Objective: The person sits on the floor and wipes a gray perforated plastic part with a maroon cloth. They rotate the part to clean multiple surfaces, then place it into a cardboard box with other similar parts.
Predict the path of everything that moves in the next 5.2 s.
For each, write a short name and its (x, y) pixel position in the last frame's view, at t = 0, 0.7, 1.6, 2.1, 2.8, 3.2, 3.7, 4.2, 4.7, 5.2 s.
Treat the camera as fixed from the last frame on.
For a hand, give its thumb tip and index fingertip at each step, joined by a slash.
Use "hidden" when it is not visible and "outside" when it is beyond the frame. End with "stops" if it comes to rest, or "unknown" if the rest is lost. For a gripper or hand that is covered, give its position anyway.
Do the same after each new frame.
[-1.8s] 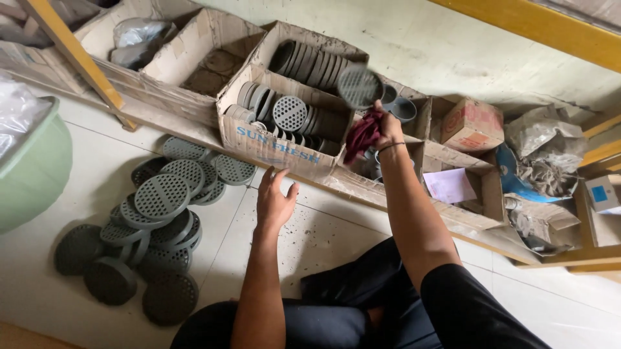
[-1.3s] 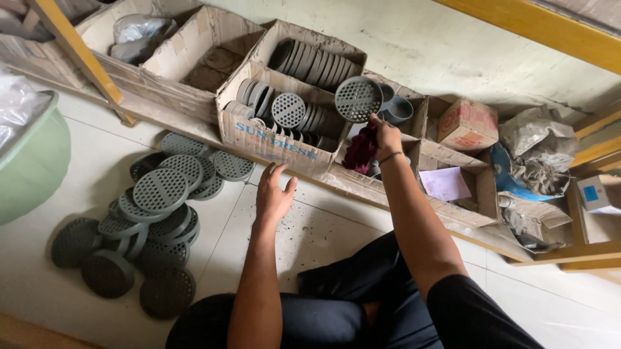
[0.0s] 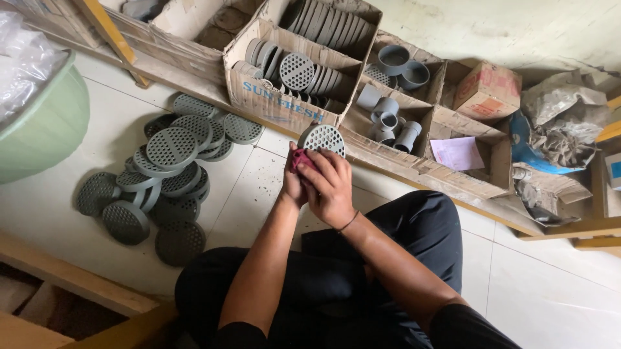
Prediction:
gray round perforated plastic drain cover: (321, 148) (303, 144) (309, 148) (313, 149) (311, 151) (309, 145) (304, 146) (304, 145) (302, 145) (311, 149)
maroon cloth: (301, 159) (303, 166) (293, 138) (295, 153) (327, 116) (302, 143) (306, 148) (313, 140) (310, 158) (336, 132)
left hand: (293, 139)/(322, 140) (274, 141)/(301, 128) (275, 141)/(298, 133) (284, 146)/(296, 147) (280, 138)/(305, 121) (276, 140)/(301, 127) (273, 144)/(299, 132) (267, 135)/(297, 118) (269, 140)/(291, 125) (282, 140)/(304, 119)
right hand: (303, 177)/(297, 166) (303, 177)/(299, 173) (303, 147)/(299, 143) (297, 165)/(294, 161) (331, 124)/(330, 119) (308, 151)/(302, 149) (312, 158)/(307, 155) (318, 149)/(312, 148) (316, 164)/(309, 164) (339, 136)/(337, 132)

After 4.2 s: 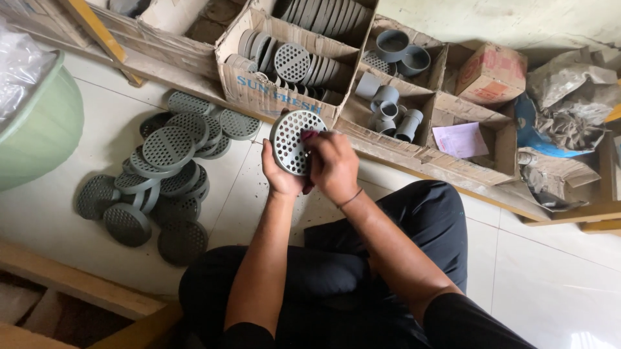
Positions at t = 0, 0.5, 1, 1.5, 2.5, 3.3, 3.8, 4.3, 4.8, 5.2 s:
gray round perforated plastic drain cover: (300, 142) (298, 142) (307, 146) (317, 156) (328, 151) (340, 149) (327, 153) (337, 152) (327, 154) (333, 152)
maroon cloth: (309, 137) (306, 155) (332, 127) (319, 133) (332, 116) (334, 113) (341, 114) (332, 112) (330, 125) (339, 116)
left hand: (261, 134)/(291, 114) (263, 138)/(286, 121) (277, 138)/(299, 114) (315, 156)/(319, 120) (328, 175)/(311, 117) (359, 180)/(325, 115) (312, 145)/(336, 132) (356, 188)/(342, 120) (349, 185)/(324, 116) (351, 188)/(331, 133)
right hand: (315, 145)/(308, 145) (313, 161)/(306, 162) (336, 131)/(333, 127) (326, 147)/(318, 133) (348, 120)/(330, 120) (352, 119)/(335, 116) (339, 135)/(337, 120) (349, 114)/(328, 115) (345, 141)/(325, 139) (356, 126)/(336, 123)

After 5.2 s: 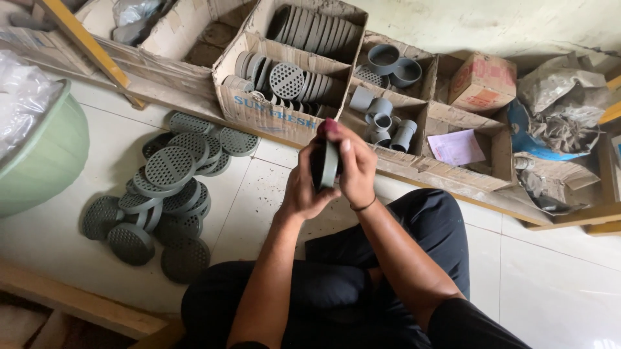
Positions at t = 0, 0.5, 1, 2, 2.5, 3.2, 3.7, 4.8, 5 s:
gray round perforated plastic drain cover: (325, 164) (343, 165) (328, 161) (333, 169) (336, 170) (311, 162) (305, 162) (296, 160) (319, 173)
maroon cloth: (329, 129) (332, 131) (335, 133) (321, 122) (354, 195) (335, 129) (323, 135) (307, 140) (303, 126)
left hand: (343, 198)/(322, 145) (365, 209)/(345, 152) (357, 180)/(335, 130) (356, 201)/(340, 160) (352, 196)/(346, 161) (295, 150)/(293, 136) (287, 151)/(289, 145) (291, 147)/(294, 143) (305, 147)/(303, 145)
right hand: (346, 139)/(327, 136) (356, 124)/(338, 118) (349, 151)/(331, 144) (329, 123)/(316, 127) (328, 140)/(320, 121) (323, 159)/(334, 127) (309, 170)/(325, 132) (305, 170)/(292, 144) (306, 139)/(294, 130)

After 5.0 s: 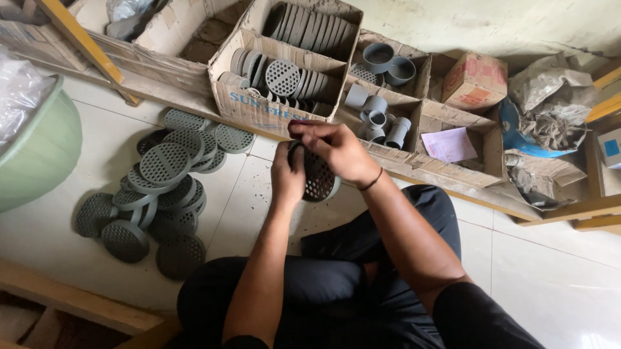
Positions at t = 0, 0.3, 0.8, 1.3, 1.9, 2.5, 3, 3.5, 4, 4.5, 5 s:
gray round perforated plastic drain cover: (315, 173) (309, 149) (327, 182) (293, 152) (310, 154) (317, 148) (326, 172) (311, 154) (305, 148) (297, 154) (291, 149)
maroon cloth: (300, 126) (327, 116) (304, 147) (323, 144) (339, 131) (342, 118) (319, 134) (337, 128) (364, 133) (307, 138) (307, 173)
left hand: (301, 147)/(300, 145) (293, 146)/(279, 134) (318, 158)/(286, 119) (284, 146)/(273, 140) (300, 151)/(284, 136) (299, 147)/(283, 135) (325, 168)/(308, 138) (319, 154)/(288, 130) (294, 147)/(278, 128) (278, 150)/(277, 132) (269, 154)/(268, 135)
right hand: (303, 139)/(291, 130) (331, 138)/(325, 115) (313, 156)/(297, 149) (312, 169)/(315, 140) (341, 147)/(333, 129) (346, 127)/(332, 120) (321, 136)/(323, 154) (338, 137)/(327, 127) (386, 123)/(388, 99) (308, 163)/(301, 146) (308, 174)/(303, 168)

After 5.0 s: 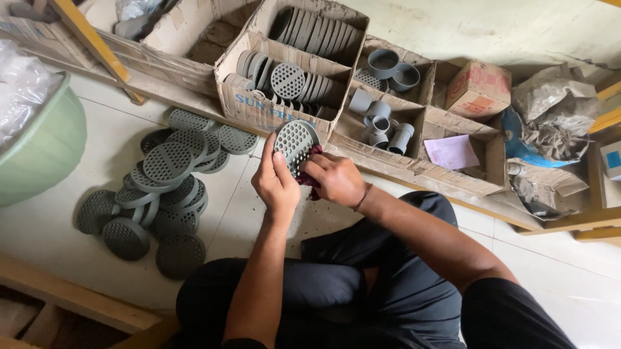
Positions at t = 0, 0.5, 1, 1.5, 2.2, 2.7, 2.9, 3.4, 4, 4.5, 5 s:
gray round perforated plastic drain cover: (296, 150) (303, 171) (292, 162) (304, 168) (304, 157) (299, 158) (302, 155) (299, 156) (296, 178) (311, 176) (300, 165)
maroon cloth: (310, 174) (313, 170) (303, 166) (322, 162) (323, 208) (317, 201) (319, 207) (315, 202) (313, 204) (319, 147) (316, 171)
left hand: (273, 154)/(273, 135) (300, 154)/(307, 131) (285, 153)/(285, 129) (277, 157)/(295, 122) (312, 175)/(284, 127) (307, 171)/(290, 128) (309, 172)/(292, 125) (296, 168)/(284, 127) (289, 147)/(292, 127) (306, 149)/(321, 143) (286, 146)/(300, 130)
right hand: (311, 175)/(306, 169) (312, 187)/(308, 176) (307, 175)/(300, 171) (315, 188)/(312, 185) (313, 193)/(313, 189) (308, 193)/(309, 188) (308, 193)/(309, 189) (306, 194)/(301, 179) (305, 189)/(299, 189) (316, 166)/(312, 162) (325, 170)/(314, 172)

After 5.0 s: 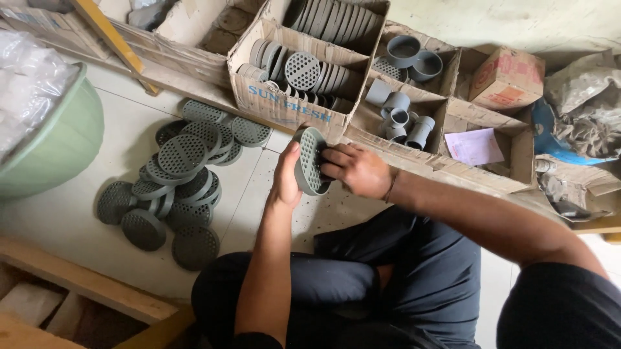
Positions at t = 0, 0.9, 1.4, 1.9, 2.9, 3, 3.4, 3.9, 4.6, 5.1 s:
gray round perforated plastic drain cover: (310, 161) (305, 159) (302, 155) (319, 159) (323, 152) (321, 152) (312, 152) (320, 155) (316, 154) (324, 151)
maroon cloth: (327, 167) (307, 144) (332, 192) (332, 156) (334, 200) (331, 193) (325, 168) (323, 173) (324, 163) (327, 194)
left hand: (297, 141)/(311, 124) (291, 136)/(304, 124) (298, 166)/(286, 123) (310, 145)/(308, 117) (307, 152)/(311, 119) (306, 153)/(306, 120) (295, 159)/(297, 119) (292, 146)/(313, 128) (290, 139)/(314, 126) (300, 147)/(322, 161)
right hand: (337, 166)/(325, 168) (321, 164)/(311, 157) (322, 194)/(315, 177) (336, 174)/(327, 170) (326, 200)/(318, 184) (322, 194)/(319, 176) (327, 165)/(322, 140) (317, 175)/(306, 153) (317, 161)/(310, 145) (324, 181)/(315, 172)

